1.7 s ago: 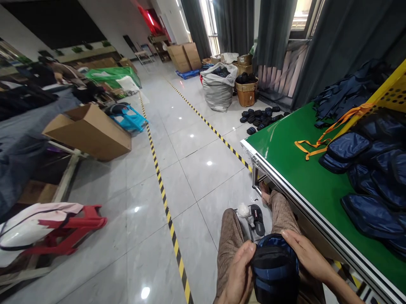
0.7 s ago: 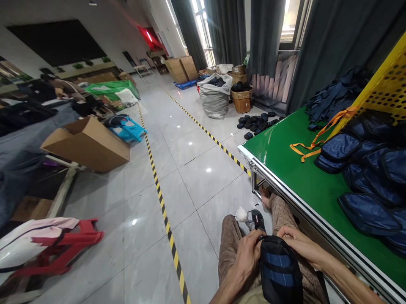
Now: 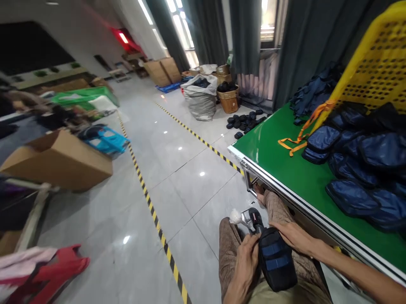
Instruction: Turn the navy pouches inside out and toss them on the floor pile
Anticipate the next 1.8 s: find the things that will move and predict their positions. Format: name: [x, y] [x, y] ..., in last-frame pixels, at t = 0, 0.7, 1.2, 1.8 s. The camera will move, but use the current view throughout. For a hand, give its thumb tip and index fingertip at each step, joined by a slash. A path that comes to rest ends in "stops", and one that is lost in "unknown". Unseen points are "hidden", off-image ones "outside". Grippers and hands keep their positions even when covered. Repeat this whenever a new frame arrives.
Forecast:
navy pouch with black exterior: [351, 198] [353, 189] [285, 203] [265, 218]
left hand: [259, 243]/[265, 240] [260, 238]/[254, 231] [267, 213]/[277, 224] [274, 229]/[279, 236]
right hand: [275, 235]/[272, 235] [335, 190]/[337, 181] [300, 213]/[291, 205] [281, 208]/[280, 220]

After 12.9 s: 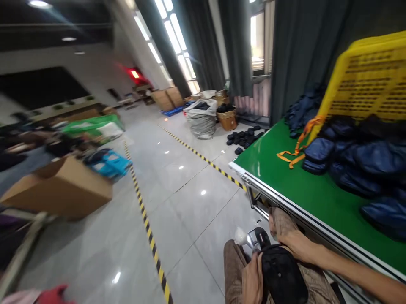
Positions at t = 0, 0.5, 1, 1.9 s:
navy pouch with black exterior: [283, 274] [247, 126] hidden hidden
navy pouch with black exterior: [385, 216] [385, 216] [350, 221] [277, 232]
left hand: [259, 260]/[260, 252] [263, 255]/[260, 252] [277, 267]/[277, 265] [278, 230]/[282, 243]
right hand: [279, 246]/[284, 250] [299, 177]/[298, 170] unknown

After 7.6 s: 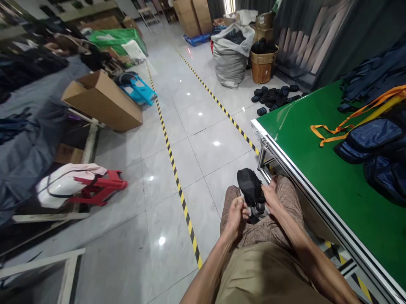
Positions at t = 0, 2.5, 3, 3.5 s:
navy pouch with black exterior: [250, 186] [266, 220] [267, 218] [290, 84]
left hand: [244, 193]/[243, 200] [263, 230]/[260, 224] [264, 207]/[265, 209] [251, 205]/[247, 203]

